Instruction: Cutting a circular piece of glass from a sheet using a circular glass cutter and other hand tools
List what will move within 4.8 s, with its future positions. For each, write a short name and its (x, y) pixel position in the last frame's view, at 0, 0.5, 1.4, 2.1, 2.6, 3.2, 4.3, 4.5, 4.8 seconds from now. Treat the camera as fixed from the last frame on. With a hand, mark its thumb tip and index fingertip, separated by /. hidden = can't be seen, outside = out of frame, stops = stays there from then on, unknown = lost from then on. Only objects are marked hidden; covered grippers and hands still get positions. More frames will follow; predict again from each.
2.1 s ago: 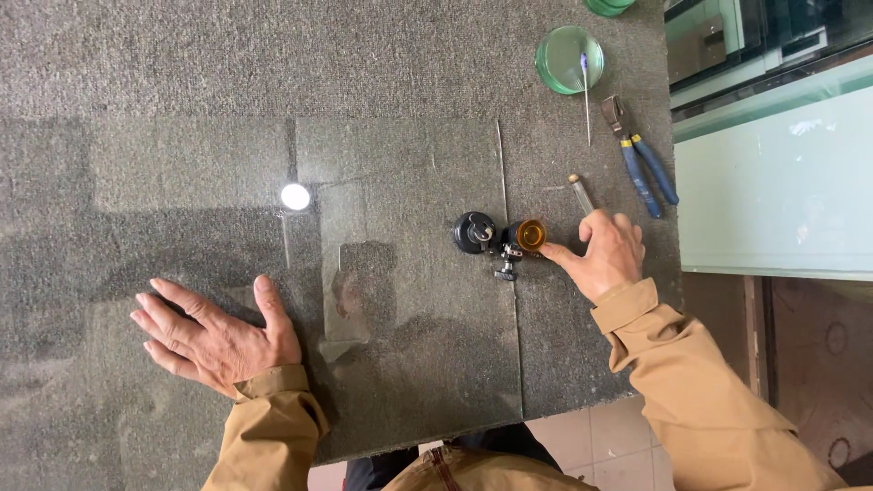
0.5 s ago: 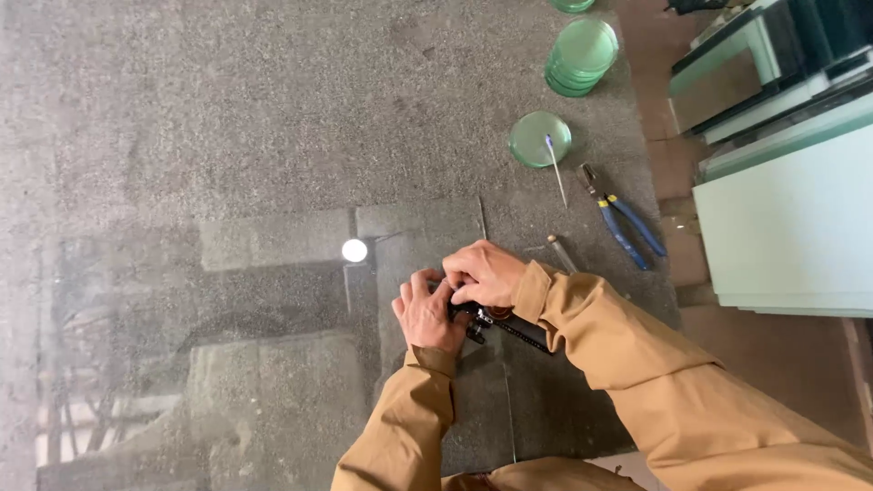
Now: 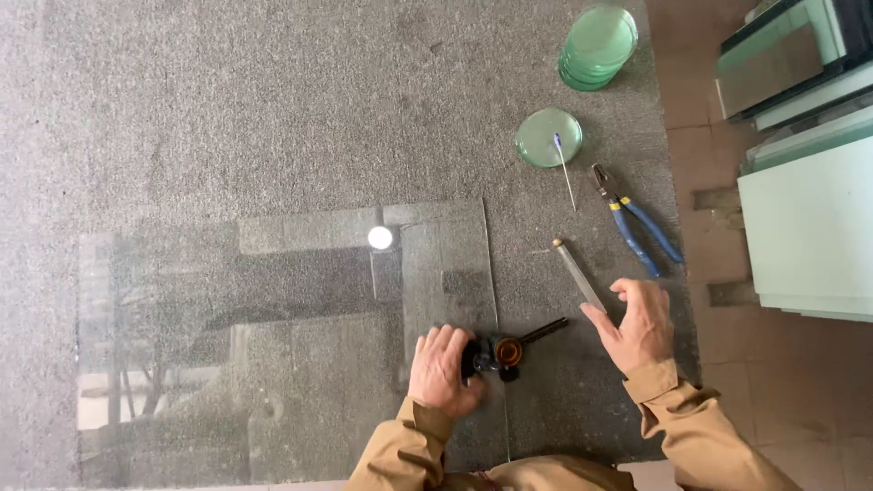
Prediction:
black circular glass cutter with orange cap: (496, 355) (462, 418) (409, 421) (478, 385) (493, 379) (494, 389) (487, 391) (490, 381) (485, 379)
pen-style glass cutter with brass end: (584, 284) (544, 296) (555, 297) (565, 316) stops
left hand: (470, 382)/(467, 348) (439, 438)/(454, 417) (404, 442)/(397, 424) (465, 405)/(451, 354) (482, 399)/(475, 354) (484, 405)/(473, 370) (482, 413)/(462, 367) (465, 388)/(462, 352) (461, 380)/(453, 343)
right hand: (587, 309)/(615, 292) (563, 322)/(566, 308) (567, 328)/(573, 319) (524, 382)/(523, 389) (535, 380)/(536, 384) (534, 385)/(535, 397) (527, 387)/(528, 394) (534, 383)/(537, 386) (540, 380)/(541, 379)

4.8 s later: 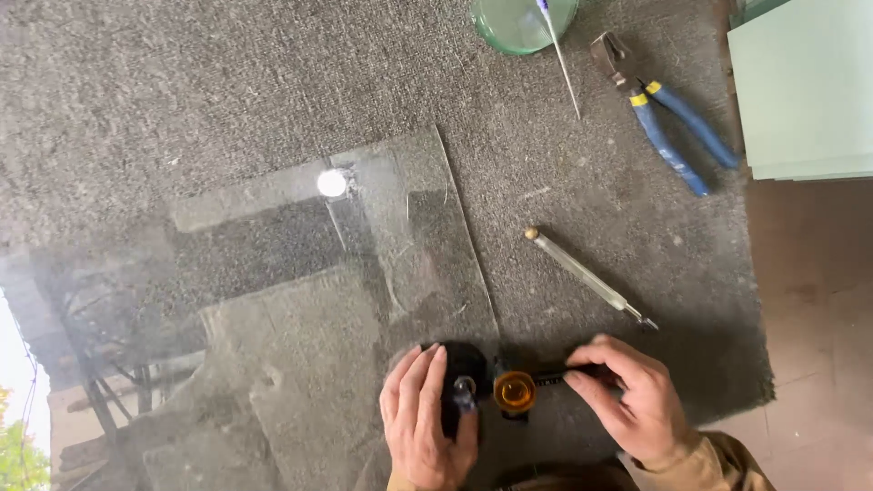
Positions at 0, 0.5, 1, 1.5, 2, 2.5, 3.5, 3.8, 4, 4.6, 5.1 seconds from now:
black circular glass cutter with orange cap: (495, 390) (491, 388) (505, 383) (521, 375) (519, 377) (511, 382) (492, 392) (492, 367) (476, 355) (508, 365) (500, 367)
left hand: (463, 400)/(441, 353) (433, 368)/(430, 349) (467, 391)/(440, 348) (461, 388)/(448, 343) (477, 384)/(441, 353) (478, 388)/(448, 349) (438, 381)/(439, 361) (453, 368)/(451, 340) (457, 381)/(450, 340) (459, 390)/(446, 343) (463, 393)/(440, 345)
right hand: (570, 374)/(570, 370) (586, 368)/(585, 364) (598, 351)/(601, 335) (609, 339)/(605, 329) (610, 353)/(610, 342) (602, 362)/(597, 350) (583, 394)/(590, 392) (580, 312)/(572, 301) (491, 252)/(488, 257) (596, 326)/(592, 329) (585, 361)/(596, 343)

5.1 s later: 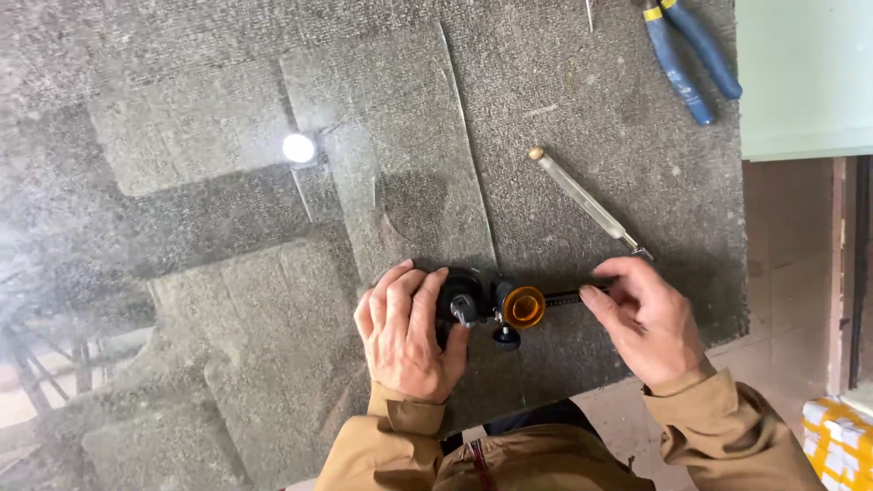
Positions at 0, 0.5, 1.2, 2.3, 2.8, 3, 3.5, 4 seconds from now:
black circular glass cutter with orange cap: (498, 303) (453, 309) (481, 306) (483, 298) stops
purple-tipped wire swab: (589, 14) (589, 14) (589, 14) outside (796, 195) (850, 270) hidden outside
right hand: (585, 296)/(595, 280) (454, 326)/(457, 310) (447, 275)/(472, 286) (619, 57)/(617, 38) (590, 229)/(585, 213) (725, 292)/(720, 267) outside outside

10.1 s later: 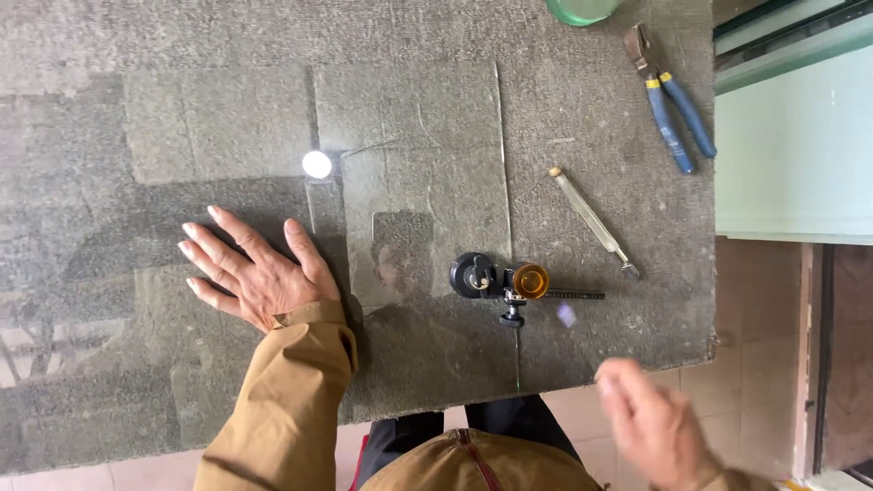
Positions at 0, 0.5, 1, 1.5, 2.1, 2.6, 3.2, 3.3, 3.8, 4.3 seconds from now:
black circular glass cutter with orange cap: (507, 282) (507, 282) (510, 289) (510, 284) (504, 302) (458, 309) (452, 355) (451, 353) (490, 242) (525, 259)
purple-tipped wire swab: (584, 341) (502, 130) stops
left hand: (288, 222)/(212, 211) (296, 220)/(217, 209) (293, 223)/(217, 213) (325, 215)/(288, 197) (284, 231)/(213, 221) (224, 248)/(118, 240) (245, 237)/(135, 232) stops
right hand: (608, 388)/(601, 381) (544, 133)/(551, 142) (576, 282)/(576, 268) (577, 286)/(583, 292) (559, 318)/(567, 330) (478, 358)/(491, 357) (476, 351)/(380, 305) (473, 350)/(379, 296) (472, 216)/(500, 127) (539, 256)/(605, 227)

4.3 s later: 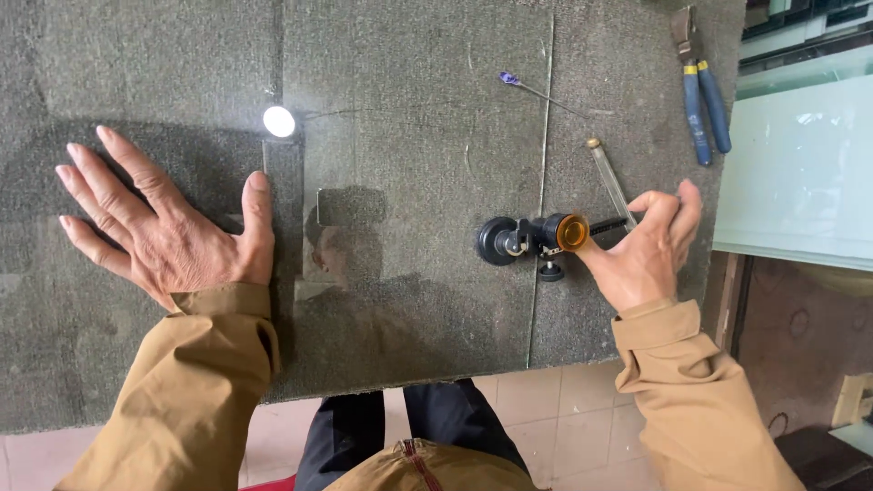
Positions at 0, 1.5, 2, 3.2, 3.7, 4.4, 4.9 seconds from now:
black circular glass cutter with orange cap: (544, 237) (517, 263) (499, 291) (359, 340) (360, 336) (510, 333) (520, 328)
pen-style glass cutter with brass end: (612, 187) (612, 187) (612, 187) (554, 265) (597, 232) (618, 221) (618, 221)
left hand: (263, 171)/(103, 137) (484, 290)/(491, 208) (481, 271)/(486, 229) (374, 358)/(355, 354) (373, 356)/(352, 348) (500, 352)/(511, 323) (505, 353)/(502, 300)
right hand: (566, 234)/(638, 211) (489, 242)/(502, 226) (484, 254)/(504, 236) (571, 275)/(581, 273) (613, 251)/(622, 249) (591, 302)/(585, 309) (598, 302)/(594, 312)

